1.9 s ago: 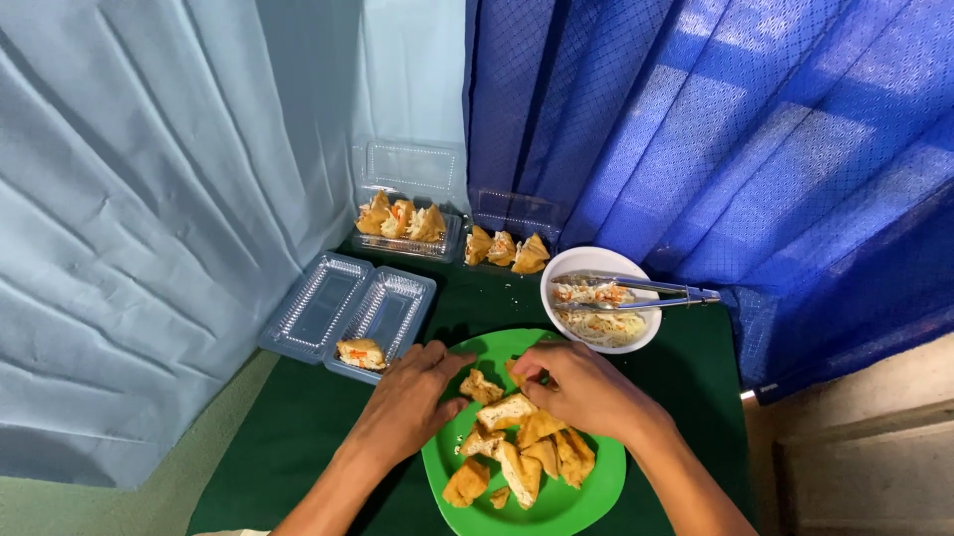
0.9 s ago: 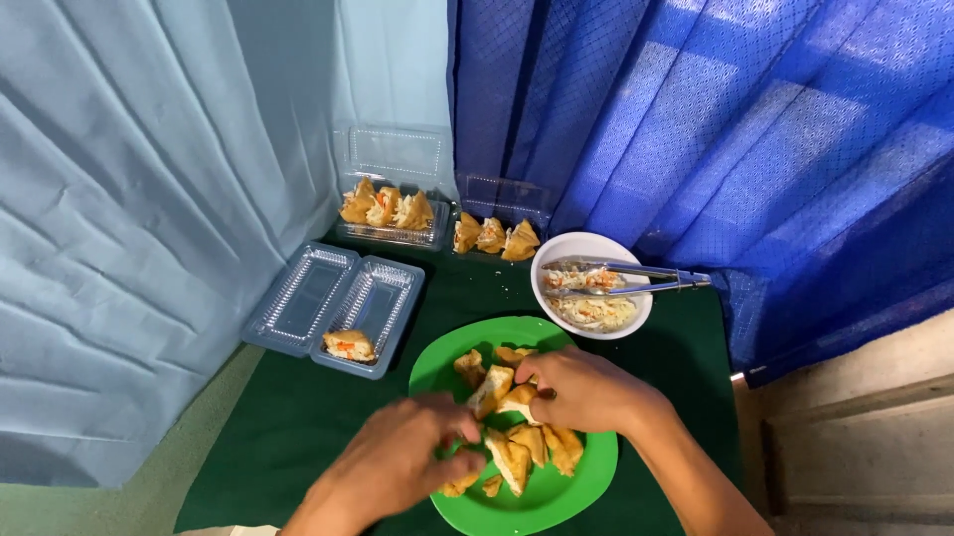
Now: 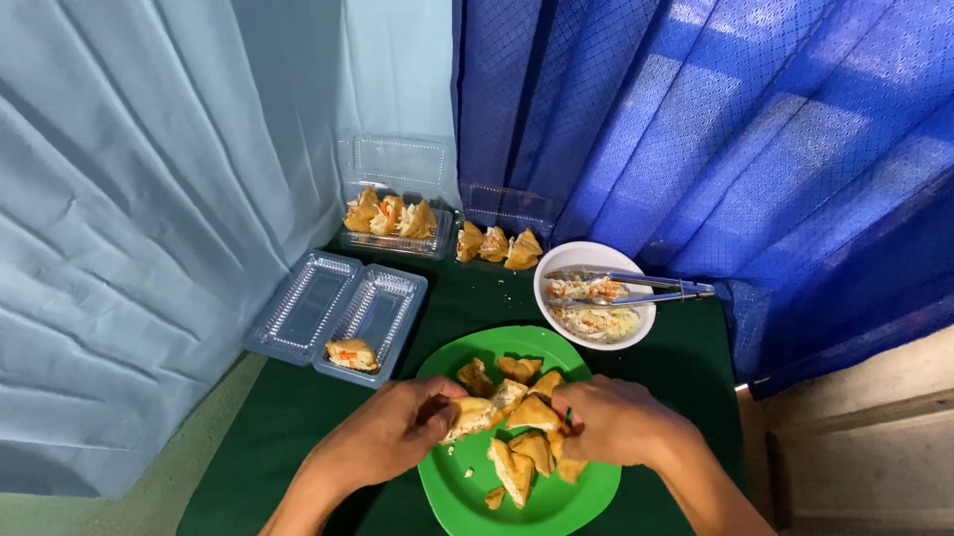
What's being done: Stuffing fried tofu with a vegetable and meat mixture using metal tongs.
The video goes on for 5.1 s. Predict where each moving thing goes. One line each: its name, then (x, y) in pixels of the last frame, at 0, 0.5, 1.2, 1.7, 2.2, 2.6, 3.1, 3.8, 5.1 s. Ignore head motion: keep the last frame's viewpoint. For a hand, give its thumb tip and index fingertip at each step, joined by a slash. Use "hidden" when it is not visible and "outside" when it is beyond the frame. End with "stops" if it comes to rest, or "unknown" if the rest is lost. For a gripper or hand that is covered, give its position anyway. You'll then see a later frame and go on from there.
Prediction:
fried tofu piece: (471, 415) (464, 395) (467, 309) (468, 279) (476, 282) (470, 276) (489, 271) (520, 287) (452, 281)
metal tongs: (630, 289) (630, 289) (630, 289) (630, 289) (630, 289) (630, 289) (638, 289) (600, 277) (550, 274)
white bowl of filling: (595, 295) (595, 295) (595, 295) (595, 295) (595, 295) (595, 295) (595, 295) (589, 290) (517, 303)
fried tofu piece: (568, 456) (547, 423) (566, 432) stops
left hand: (455, 411)/(466, 416) (454, 390)/(468, 396) (456, 315)/(465, 297) (457, 275)/(462, 278) (503, 307)/(487, 245) (481, 291)/(470, 234) (507, 289)/(499, 255) (531, 311)/(535, 274) (473, 301)/(460, 262)
right hand: (571, 449)/(571, 432) (547, 418)/(538, 381) (476, 307)/(475, 293) (480, 280)/(486, 259) (492, 273)/(484, 264) (491, 268)/(485, 256) (580, 293)/(580, 249) (626, 307)/(622, 274) (567, 284)/(576, 249)

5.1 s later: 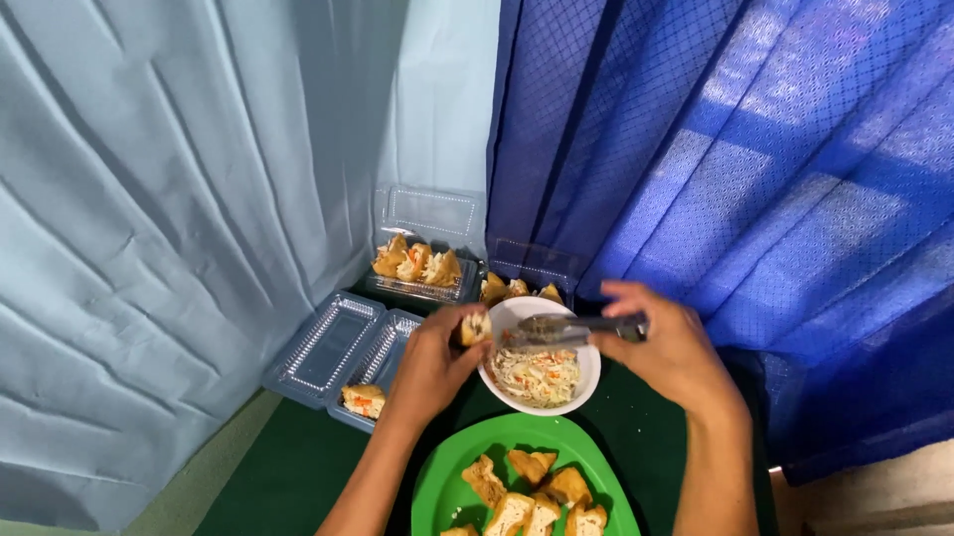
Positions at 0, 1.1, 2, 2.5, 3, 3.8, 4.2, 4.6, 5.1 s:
fried tofu piece: (474, 328) (473, 311) (469, 300) (465, 300) (477, 302) (487, 303) (488, 307) (487, 315) (482, 315)
metal tongs: (574, 329) (568, 278) (533, 299) (536, 295) (582, 282) (527, 295) (553, 289) (536, 297) (579, 283)
left hand: (494, 349)/(483, 309) (487, 332)/(479, 284) (474, 325)/(474, 281) (468, 323)/(468, 284) (479, 322)/(468, 284) (487, 321)/(474, 290) (485, 326)/(474, 294) (486, 338)/(475, 302) (481, 336)/(471, 303)
right hand: (590, 340)/(600, 305) (563, 286)/(584, 259) (527, 311)/(553, 295) (525, 305)/(550, 288) (569, 282)/(593, 272) (517, 307)/(538, 292) (543, 292)/(561, 278) (534, 306)/(547, 288) (570, 288)/(591, 259)

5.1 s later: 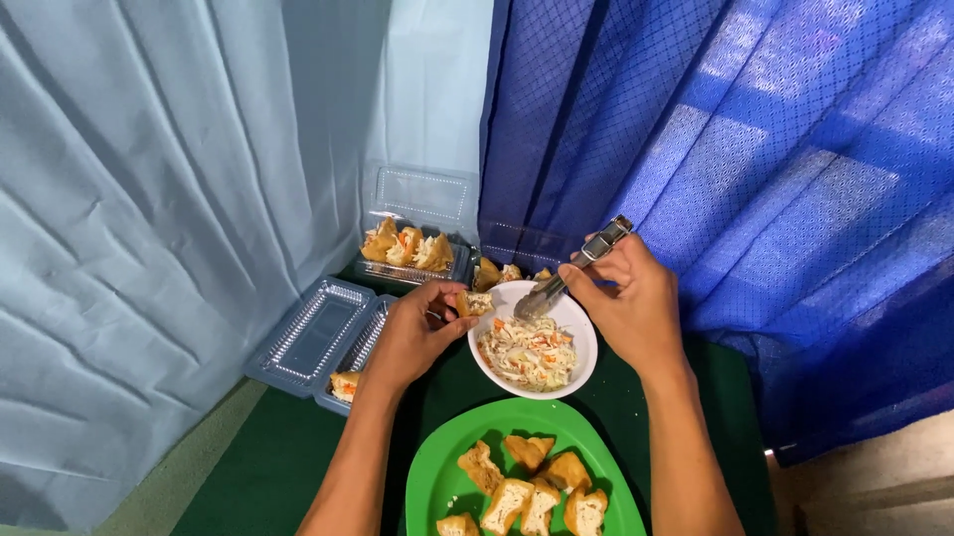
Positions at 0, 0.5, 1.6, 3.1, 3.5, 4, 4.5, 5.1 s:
metal tongs: (575, 266) (591, 265) (584, 261) (553, 267) (554, 268) (601, 256) (584, 272) (583, 272)
left hand: (472, 326)/(462, 292) (474, 326)/(464, 291) (475, 308)/(463, 274) (488, 325)/(467, 268) (483, 333)/(482, 275) (480, 329)/(479, 277) (480, 329)/(464, 271) (482, 331)/(466, 271)
right hand: (565, 273)/(587, 243) (581, 270)/(600, 251) (581, 270)/(602, 236) (544, 275)/(564, 243) (546, 276)/(566, 243) (592, 260)/(622, 231) (585, 271)/(608, 263) (581, 270)/(605, 264)

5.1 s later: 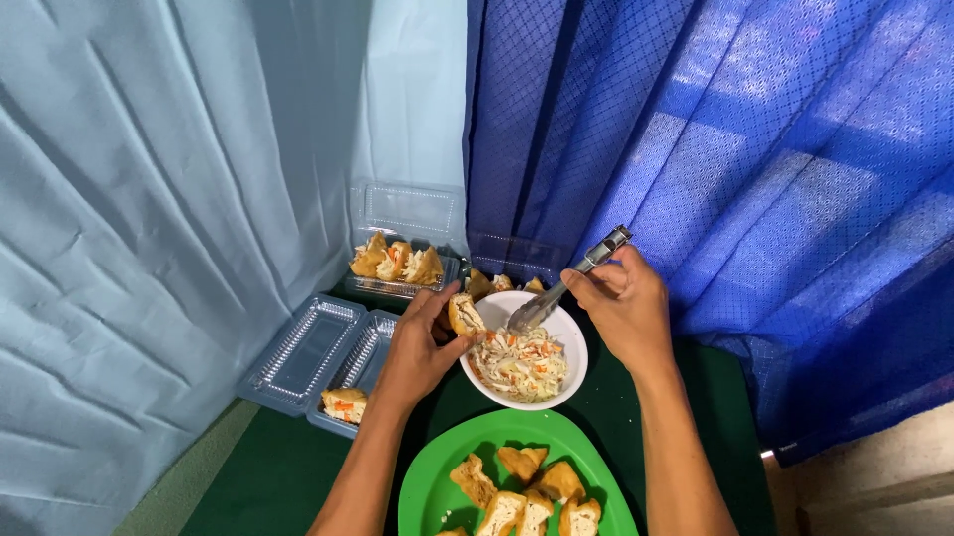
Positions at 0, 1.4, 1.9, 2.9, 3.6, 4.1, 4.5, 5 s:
metal tongs: (569, 278) (561, 276) (549, 282) (559, 269) (555, 268) (587, 260) (557, 284) (589, 267)
left hand: (472, 340)/(454, 281) (462, 337)/(455, 282) (464, 337)/(453, 281) (469, 340)/(463, 281) (493, 347)/(470, 288) (476, 331)/(451, 283) stops
right hand: (567, 276)/(591, 269) (554, 272)/(577, 244) (540, 284)/(559, 256) (562, 262)/(584, 247) (553, 264)/(578, 246) (594, 251)/(621, 236) (549, 282)/(579, 269) (591, 258)/(616, 248)

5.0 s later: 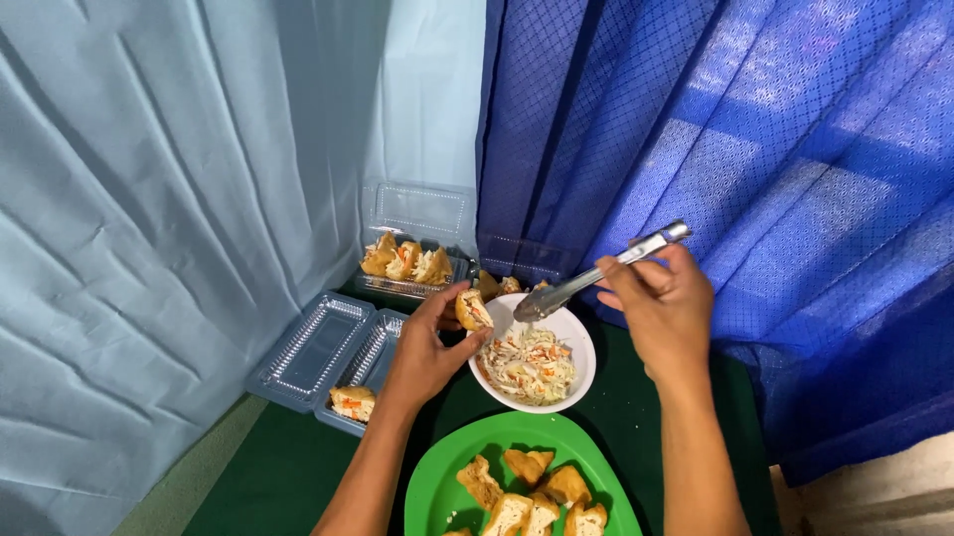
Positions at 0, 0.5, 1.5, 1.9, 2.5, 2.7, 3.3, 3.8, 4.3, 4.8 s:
fried tofu piece: (473, 310) (489, 322) (488, 319) (489, 318) (485, 319) (482, 316) (485, 315) (480, 311) (471, 306) (473, 308)
metal tongs: (601, 271) (583, 268) (582, 269) (593, 266) (565, 274) (574, 269) (563, 275) (576, 269) (560, 288) (589, 272)
left hand: (489, 336)/(466, 282) (503, 353)/(486, 292) (500, 352)/(479, 293) (501, 350)/(477, 294) (496, 350)/(477, 294) (494, 347)/(473, 294) (495, 347)/(474, 294) (491, 340)/(472, 290) (481, 329)/(456, 282) (482, 331)/(459, 281)
right hand: (603, 262)/(628, 252) (582, 265)/(610, 244) (586, 263)/(610, 248) (594, 261)/(622, 246) (555, 279)/(581, 252) (566, 272)/(595, 245) (551, 278)/(579, 249) (565, 272)/(598, 243) (552, 288)/(586, 266) (584, 268)/(611, 255)

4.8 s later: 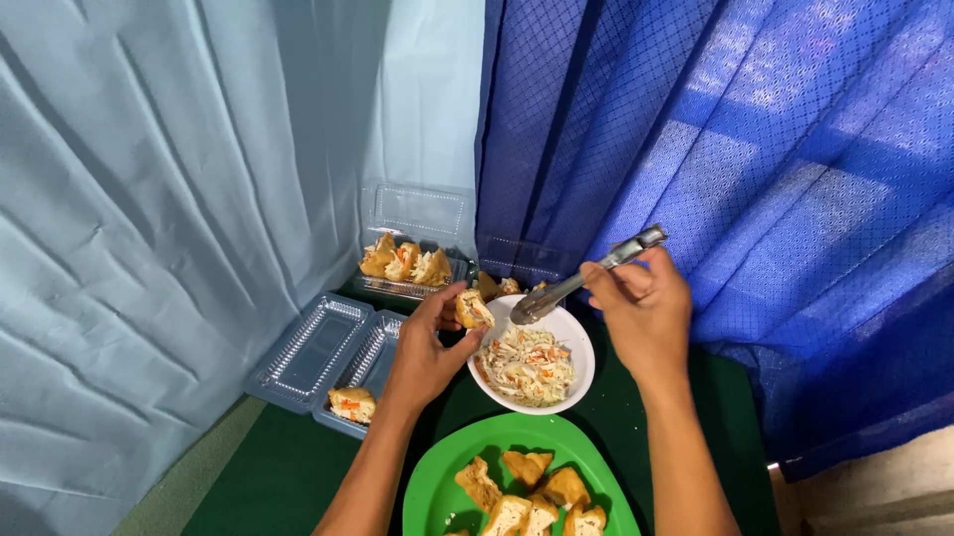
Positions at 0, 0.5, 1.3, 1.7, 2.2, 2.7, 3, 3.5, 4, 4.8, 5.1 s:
metal tongs: (589, 274) (580, 272) (586, 269) (576, 270) (577, 273) (596, 273) (558, 288) (563, 285) (601, 271) (570, 277) (577, 276)
left hand: (481, 332)/(459, 282) (494, 345)/(475, 290) (490, 342)/(470, 288) (495, 346)/(476, 290) (488, 340)/(469, 292) (473, 324)/(448, 279) (471, 321)/(446, 277) (471, 320)/(446, 277) (489, 342)/(474, 291) stops
right hand: (584, 270)/(611, 257) (583, 263)/(609, 250) (588, 264)/(613, 250) (577, 266)/(602, 254) (572, 271)/(601, 253) (597, 262)/(626, 250) (554, 284)/(583, 270) (557, 286)/(581, 267) (609, 259)/(632, 245) (586, 264)/(603, 258) (588, 261)/(607, 258)

